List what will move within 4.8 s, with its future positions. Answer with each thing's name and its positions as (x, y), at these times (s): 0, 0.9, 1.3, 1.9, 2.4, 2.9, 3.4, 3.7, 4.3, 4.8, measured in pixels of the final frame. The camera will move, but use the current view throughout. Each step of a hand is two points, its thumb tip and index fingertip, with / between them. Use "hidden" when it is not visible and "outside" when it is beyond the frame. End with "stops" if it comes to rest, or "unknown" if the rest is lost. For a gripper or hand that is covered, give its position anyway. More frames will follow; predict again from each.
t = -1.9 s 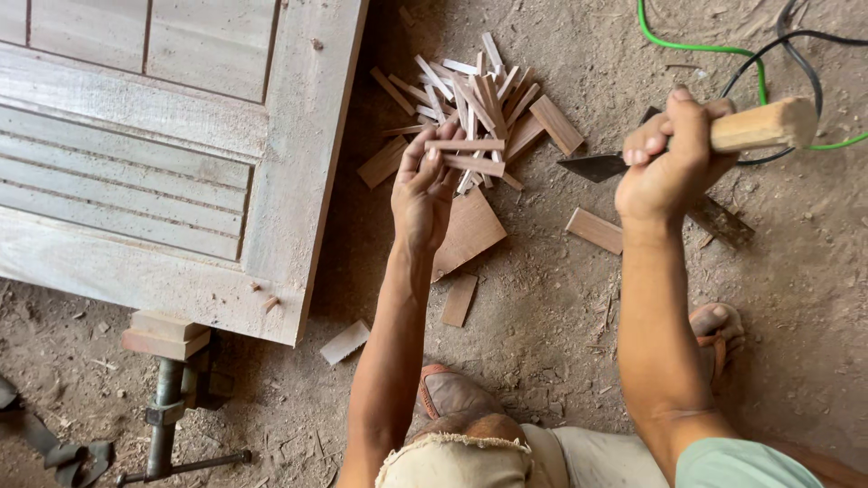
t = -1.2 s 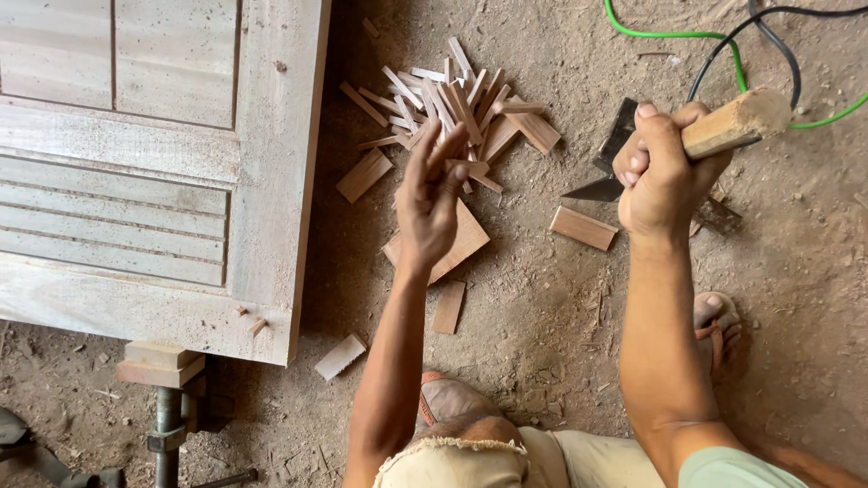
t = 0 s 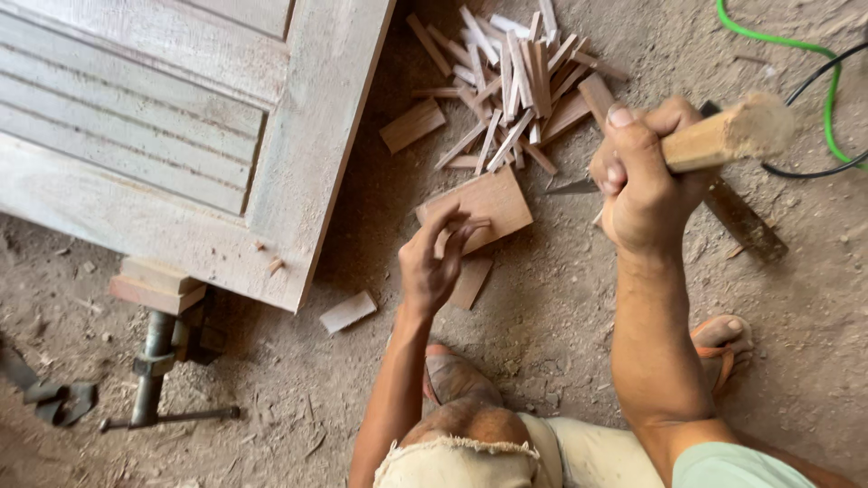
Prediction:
wooden-handled chisel: (665, 153) (610, 200) (586, 206) (558, 212) (534, 257) (516, 220) (660, 194) outside outside (516, 213)
flat rectangular wood piece: (598, 218) (598, 218) (598, 218) (598, 218) (598, 218) (598, 218) (598, 218) (598, 218) (596, 259) (461, 219)
narrow wood strip: (469, 225) (480, 214) (479, 222) (487, 224) (497, 204) (507, 183) (519, 160) hidden hidden hidden
left hand: (468, 229)/(459, 203) (491, 228)/(484, 202) (493, 228)/(489, 207) (499, 229)/(498, 206) (493, 232)/(492, 211) (500, 238)/(499, 209) (520, 185)/(507, 145) (601, 235)/(631, 216) (566, 282)/(570, 236) (456, 222)/(438, 186)
right hand: (621, 119)/(645, 162) (571, 166)/(591, 193) (547, 173)/(570, 198) (511, 177)/(534, 206) (488, 221)/(505, 239) (499, 207)/(511, 226) (636, 156)/(646, 190) outside/(862, 214) outside/(849, 222) (487, 242)/(490, 217)

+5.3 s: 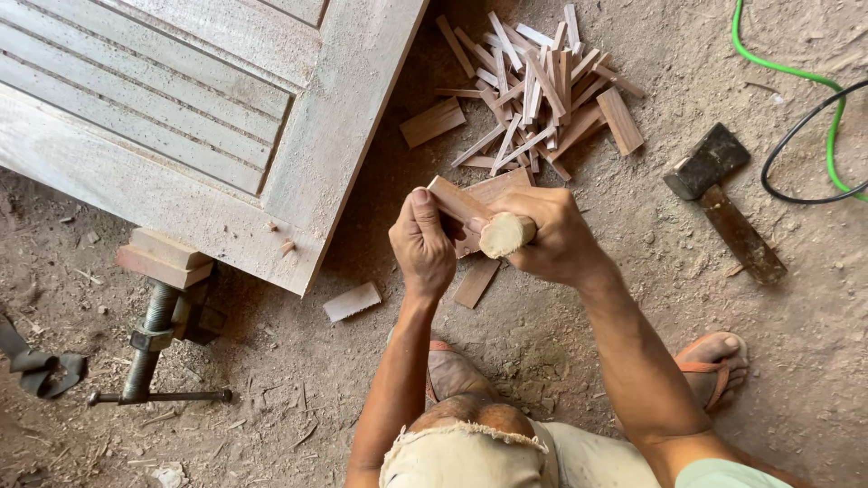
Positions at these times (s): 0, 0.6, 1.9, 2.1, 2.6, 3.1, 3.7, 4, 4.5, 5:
wooden-handled chisel: (513, 230) (506, 210) (645, 208) (611, 211) (572, 240) (619, 326) (591, 228) (556, 206) (638, 185) (635, 201)
flat rectangular wood piece: (458, 203) (459, 165) (499, 221) (502, 222) (505, 223) (512, 226) (512, 210) (508, 222) (485, 205) (504, 207)
left hand: (421, 195)/(450, 211) (403, 197)/(435, 201) (522, 244)/(501, 194) (522, 244)/(493, 183) (521, 241)/(520, 201) (513, 240)/(508, 199) (517, 232)/(514, 186) (524, 234)/(491, 169) (500, 217)/(486, 181) (520, 228)/(499, 176)
right hand: (480, 223)/(492, 227) (477, 202)/(480, 208) (610, 171)/(621, 205) (574, 184)/(593, 216) (524, 204)/(539, 232) (532, 251)/(551, 268) (542, 219)/(552, 234) (524, 198)/(535, 212) (610, 145)/(614, 181) (597, 170)/(614, 200)

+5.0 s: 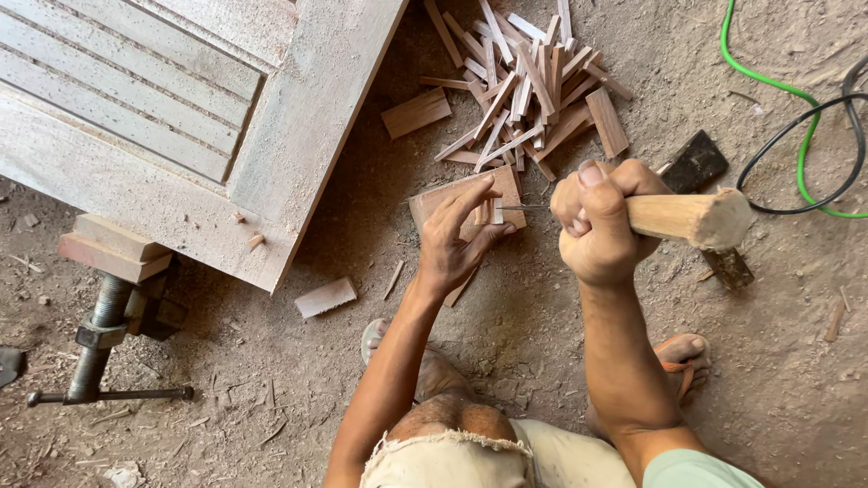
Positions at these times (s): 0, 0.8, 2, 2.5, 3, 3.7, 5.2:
wooden-handled chisel: (629, 214) (559, 269) (575, 266) (547, 195) (525, 193) (539, 167) (577, 265)
flat rectangular wood piece: (494, 211) hidden (498, 230) (496, 208) (474, 222) (485, 193) hidden
left hand: (508, 231)/(489, 179) (504, 229)/(504, 206) (502, 228)/(498, 195) (504, 226)/(497, 186) (493, 232)/(485, 199) (490, 198)/(482, 156) (503, 209)/(504, 186)
right hand: (594, 181)/(608, 211) (504, 241)/(506, 264) (521, 218)/(525, 243) (517, 192)/(532, 209) (486, 195)/(493, 214) (524, 141)/(520, 157) (530, 205)/(538, 230)

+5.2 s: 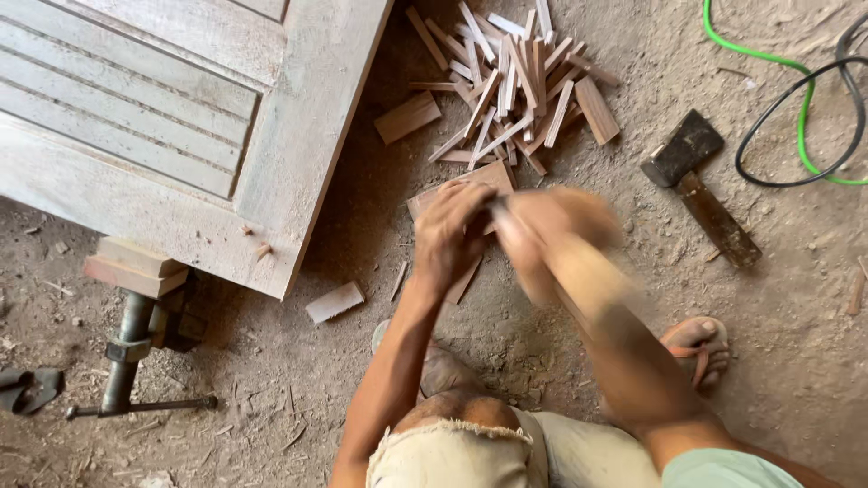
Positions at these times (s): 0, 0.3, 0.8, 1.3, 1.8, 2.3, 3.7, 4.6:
wooden-handled chisel: (559, 252) (539, 243) (564, 184) (529, 169) (569, 167) (660, 186) (677, 172) (644, 164)
flat rectangular wood piece: hidden hidden (492, 213) (470, 212) (481, 186) (458, 192) hidden hidden
small brown wood slat: (464, 281) (464, 281) (464, 281) (464, 281) (464, 281) (464, 281) (472, 264) (484, 264)
left hand: (499, 208)/(497, 185) (486, 222)/(489, 190) (503, 219)/(496, 184) (487, 217)/(486, 188) (489, 177)/(489, 141) (452, 182)/(450, 169) (468, 277)/(451, 264) (488, 296)/(479, 269)
right hand: (509, 198)/(518, 221) (489, 195)/(504, 222) (532, 176)/(542, 198) (498, 156)/(504, 186) (551, 137)/(548, 165) (647, 142)/(648, 169) (657, 130)/(660, 166) (617, 129)/(626, 165)

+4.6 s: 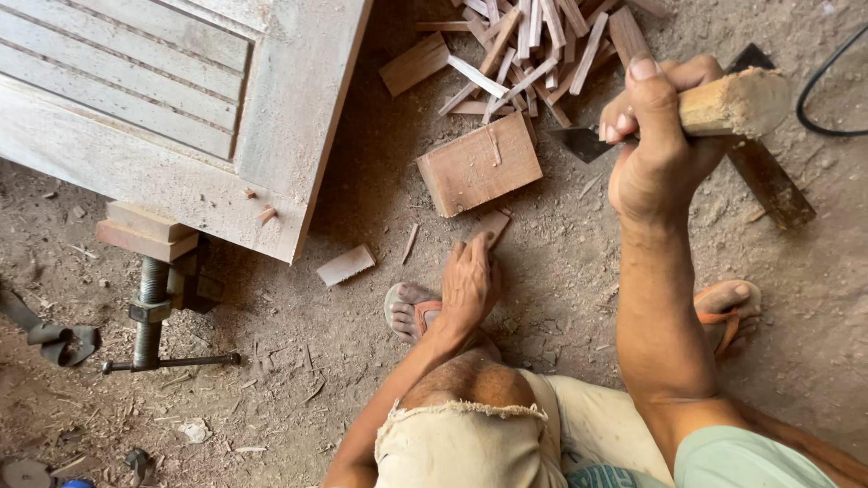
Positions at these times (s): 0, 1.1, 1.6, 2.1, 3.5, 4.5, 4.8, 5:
wooden-handled chisel: (678, 115) (671, 126) (671, 132) (656, 138) (640, 136) (597, 171) (555, 191) (594, 236)
small brown wood slat: (488, 230) (468, 242) stops
wide brown wood slat: (415, 62) (420, 61) (445, 174) (419, 170) (474, 189) (478, 197) (474, 201) (480, 209)
left hand: (497, 260)/(488, 231) (413, 91)/(408, 58) (462, 173)/(431, 142) (395, 169)/(391, 147) (486, 201)/(463, 200) (502, 212)/(494, 165) (502, 216)/(490, 173) (503, 218)/(495, 180)
right hand: (647, 71)/(656, 116) (638, 83)/(652, 120) (638, 90)/(651, 121) (613, 101)/(624, 136) (605, 101)/(612, 143) (562, 136)/(584, 169) (512, 157)/(548, 191) (531, 186)/(561, 214)

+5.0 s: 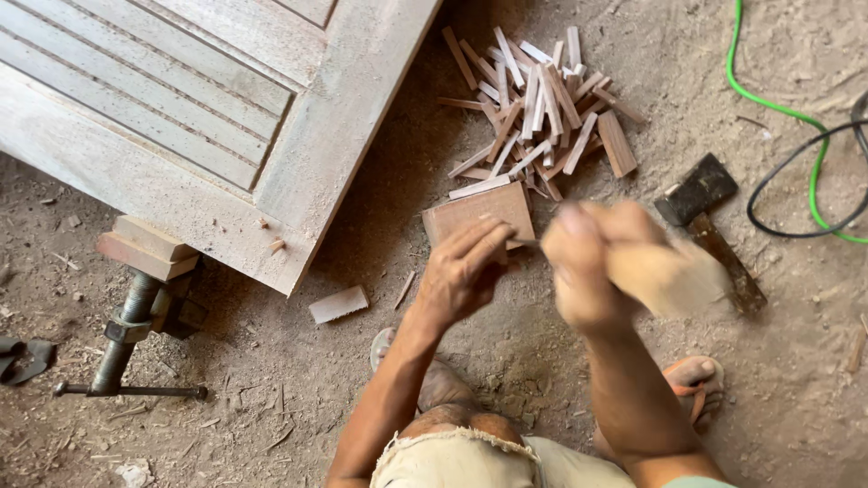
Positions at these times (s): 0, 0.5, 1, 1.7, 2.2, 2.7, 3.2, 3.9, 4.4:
wooden-handled chisel: (613, 262) (561, 226) (604, 228) (646, 239) (577, 225) (535, 254) (554, 275) (541, 206) (621, 236)
wide brown wood slat: (499, 245) (514, 236) (498, 214) (509, 223) (521, 213) (485, 224) (501, 227) (487, 209) (479, 218)
left hand: (513, 258)/(513, 224) (522, 254)/(529, 210) (505, 233)/(498, 191) (513, 232)/(509, 187) (512, 229)/(515, 197) (494, 235)/(489, 207) (498, 250)/(496, 219) (489, 226)/(484, 188) (491, 229)/(481, 193)
right hand: (567, 217)/(587, 243) (553, 222)/(572, 246) (586, 191)/(591, 216) (620, 216)/(634, 238) (565, 215)/(583, 244) (508, 253)/(503, 257) (511, 246)/(513, 257) (530, 190)/(535, 209) (588, 203)/(606, 230)

